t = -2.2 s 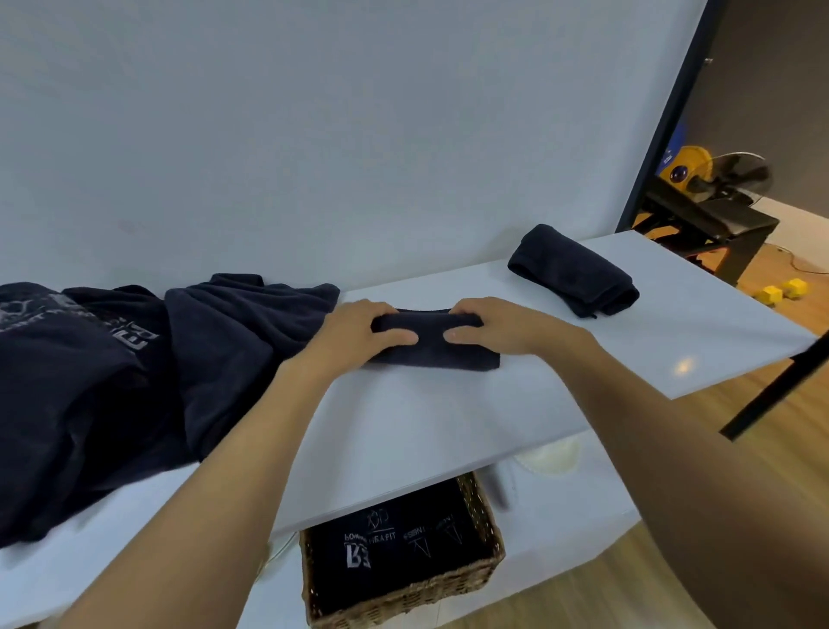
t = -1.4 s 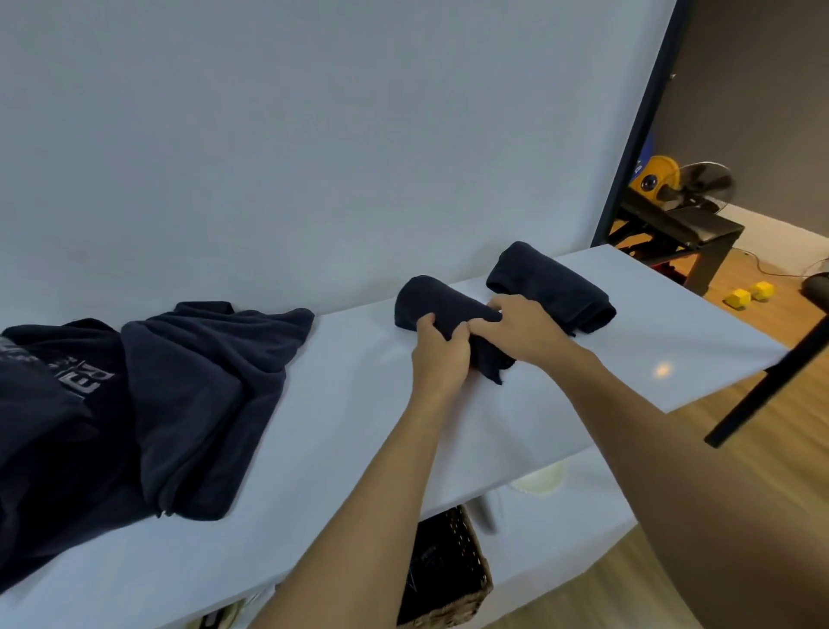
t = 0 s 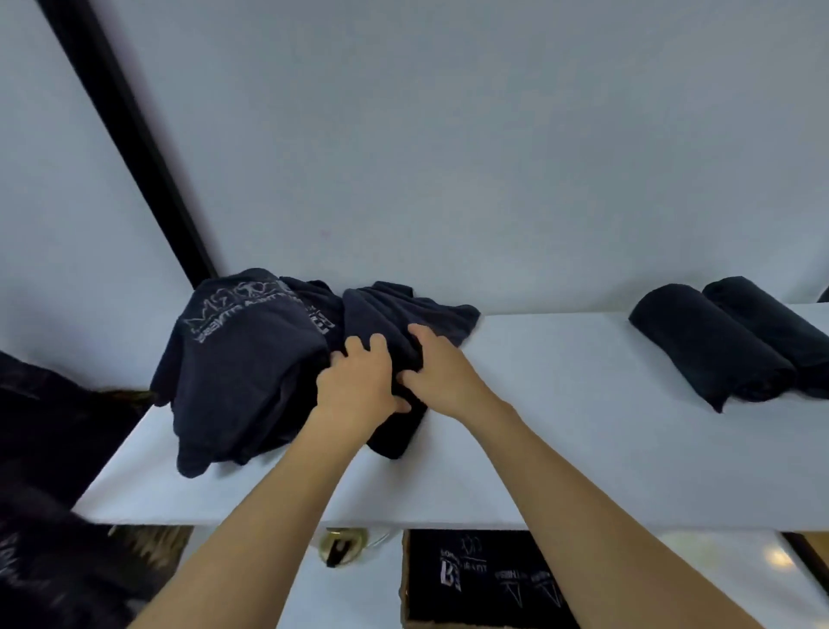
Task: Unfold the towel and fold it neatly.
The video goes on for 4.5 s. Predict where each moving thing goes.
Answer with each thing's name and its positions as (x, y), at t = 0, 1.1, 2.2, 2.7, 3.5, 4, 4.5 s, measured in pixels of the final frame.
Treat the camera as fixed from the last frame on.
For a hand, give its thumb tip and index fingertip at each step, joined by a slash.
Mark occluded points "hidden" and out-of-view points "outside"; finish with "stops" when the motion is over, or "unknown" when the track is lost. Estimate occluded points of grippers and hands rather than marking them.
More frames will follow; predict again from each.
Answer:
dark navy towel: (395, 344) (541, 301) (531, 325) (578, 329) (556, 163) outside (545, 248)
left hand: (406, 400)/(375, 351) (456, 124)/(458, 160) (399, 110)/(404, 118) (558, 249)/(532, 219) outside unknown
right hand: (400, 375)/(406, 333) (587, 177)/(548, 135) (622, 150)/(632, 158) (544, 58)/(559, 89) outside unknown

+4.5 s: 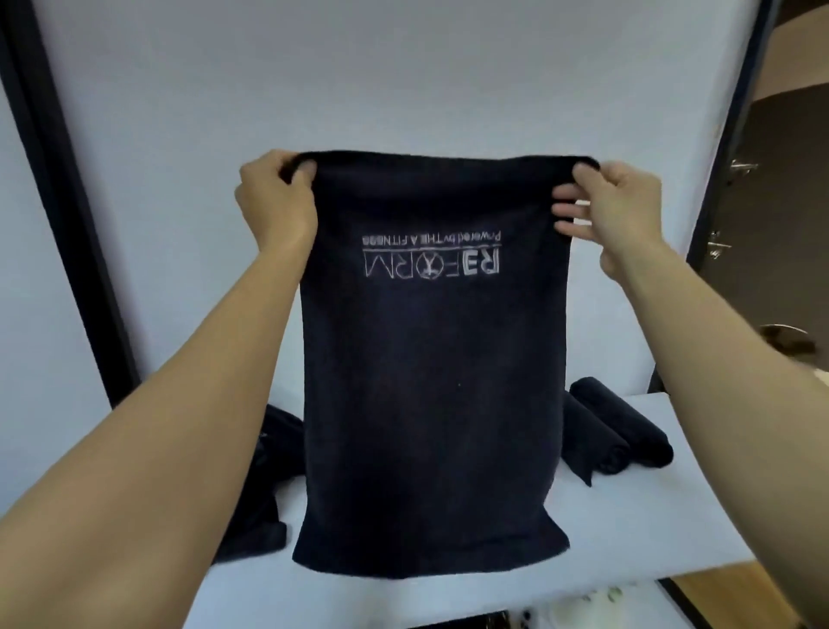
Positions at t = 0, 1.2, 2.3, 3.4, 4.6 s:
dark navy towel: (434, 370) (436, 504) (447, 552) (396, 480) (444, 295)
left hand: (305, 161)/(315, 168) (325, 544)/(331, 525) outside/(350, 608) (322, 406)/(325, 392) (350, 209)/(357, 172)
right hand: (577, 169)/(570, 176) (556, 478)/(554, 490) (580, 579)/(606, 599) (413, 547)/(425, 574) (567, 206)/(569, 210)

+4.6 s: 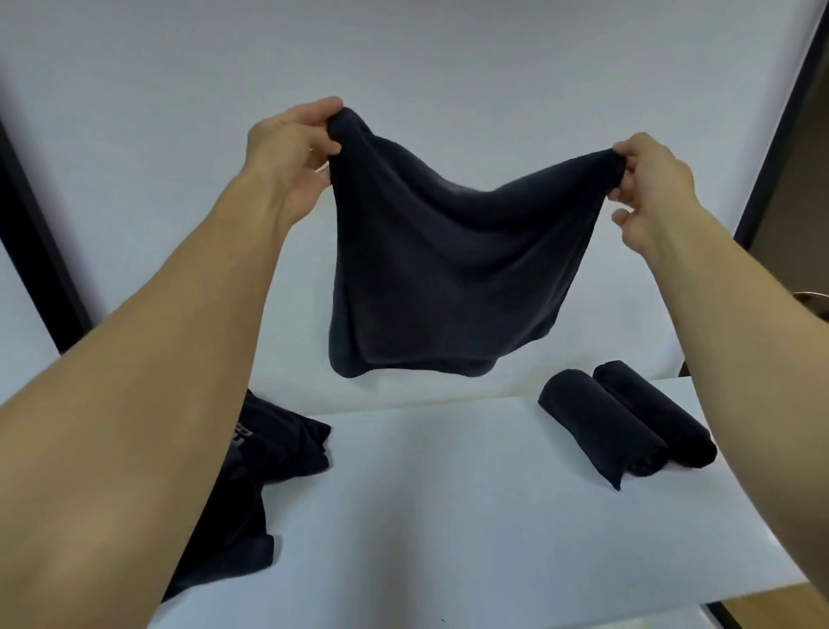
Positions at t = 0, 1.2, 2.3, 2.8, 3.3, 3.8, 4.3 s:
dark navy towel: (453, 272) (450, 328) (450, 522) (443, 486) (442, 487) (449, 484) (452, 485)
left hand: (334, 165)/(342, 115) (315, 219)/(315, 204) (291, 469)/(310, 463) (351, 426)/(333, 426) (347, 438)/(337, 436) (357, 434)/(350, 428) (377, 441)/(368, 431)
right hand: (614, 154)/(616, 161) (593, 234)/(582, 219) (606, 463)/(598, 466) (539, 426)/(542, 415) (509, 427)/(511, 421) (542, 437)/(565, 444) (530, 446)/(549, 457)

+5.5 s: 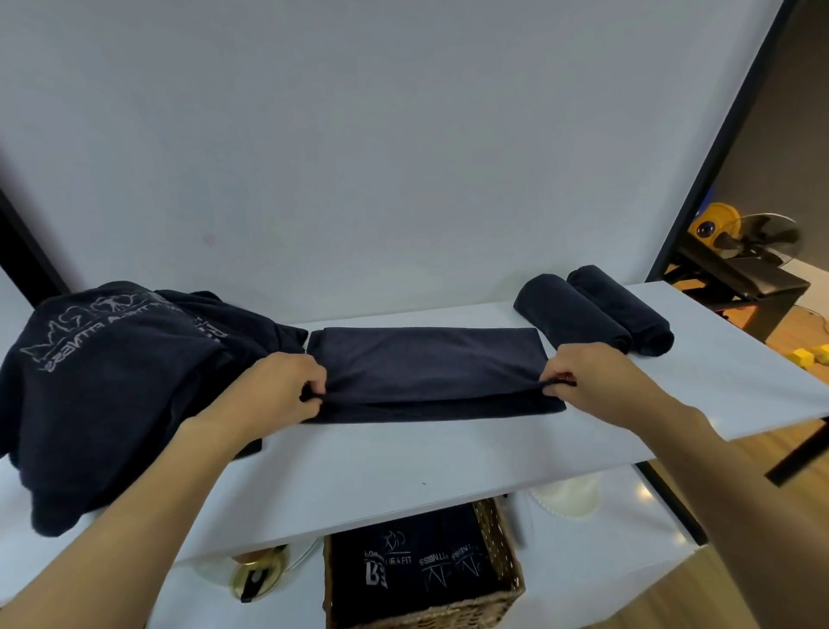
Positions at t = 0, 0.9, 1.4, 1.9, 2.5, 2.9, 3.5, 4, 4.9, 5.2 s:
dark navy towel: (430, 374) (442, 361) (435, 424) (434, 448) (442, 430) (439, 429) (432, 422) (435, 413) (427, 388) (439, 395)
left hand: (317, 404)/(320, 400) (388, 304)/(380, 280) (421, 404)/(412, 391) (405, 541)/(432, 489) (424, 472)/(432, 431) (404, 422)/(384, 456) (415, 469)/(403, 445) (390, 397)/(391, 407) (407, 377)/(404, 395) (427, 414)/(417, 385)
right hand: (542, 383)/(535, 384) (505, 347)/(516, 330) (498, 444)/(508, 444) (526, 526)/(499, 486) (483, 425)/(496, 427) (484, 440)/(487, 409) (465, 456)/(463, 442) (454, 403)/(449, 401) (449, 432)/(449, 394) (455, 393)/(450, 382)

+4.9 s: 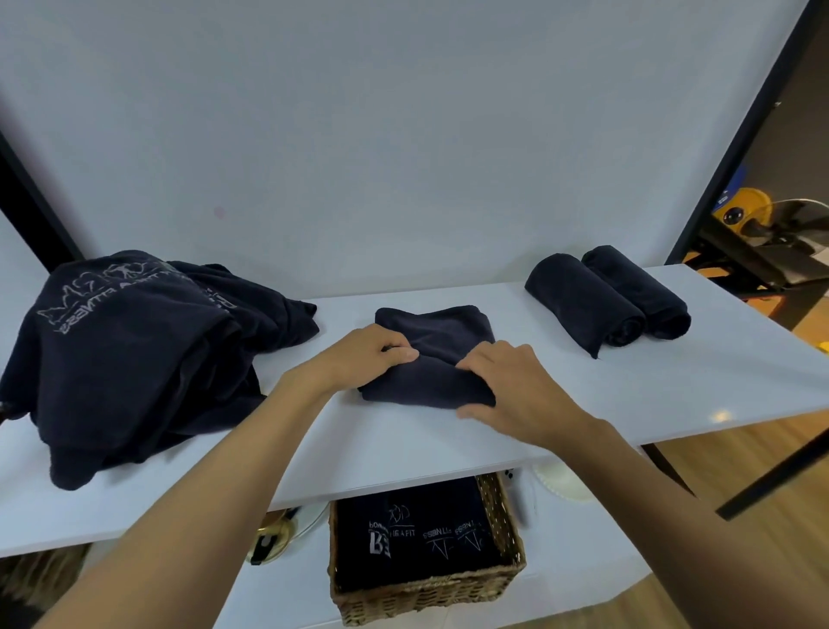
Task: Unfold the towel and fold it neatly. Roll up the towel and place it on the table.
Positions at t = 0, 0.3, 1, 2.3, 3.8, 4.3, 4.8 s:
dark navy towel: (431, 359) (443, 366) (442, 352) (527, 295) (539, 305) stops
dark navy towel: (114, 357) (114, 357) (114, 357) (114, 357) (131, 338) (216, 215) (347, 246)
left hand: (414, 352)/(411, 369) (433, 388)/(423, 360) (433, 380)/(422, 337) (523, 303)/(517, 304) (108, 322)/(116, 321) outside/(71, 8) outside
right hand: (455, 407)/(455, 370) (461, 368)/(457, 358) (449, 357)/(450, 340) (541, 301)/(539, 296) (166, 304)/(153, 301) outside (494, 87)/(513, 101)

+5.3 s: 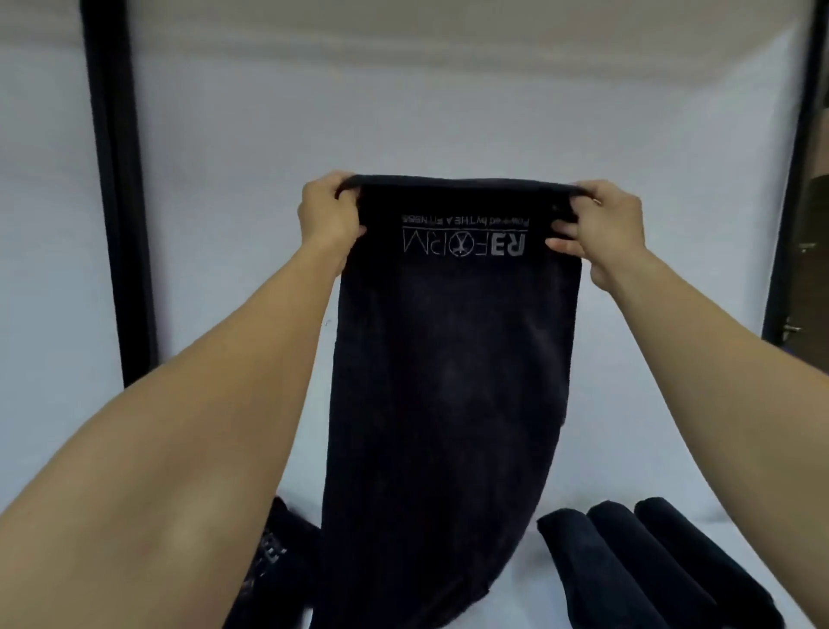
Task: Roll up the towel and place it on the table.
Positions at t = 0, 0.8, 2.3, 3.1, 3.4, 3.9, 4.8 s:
dark navy towel: (447, 389) (474, 363) outside outside (457, 475) (468, 382) (451, 412)
left hand: (349, 196)/(373, 181) (305, 167)/(320, 192) outside outside (336, 393)/(338, 396) (359, 295)/(352, 271) (355, 327)/(352, 300)
right hand: (576, 201)/(559, 190) (672, 175)/(644, 160) outside (600, 591)/(600, 600) (575, 388)/(574, 389) (583, 270)/(584, 270) (563, 327)/(567, 300)

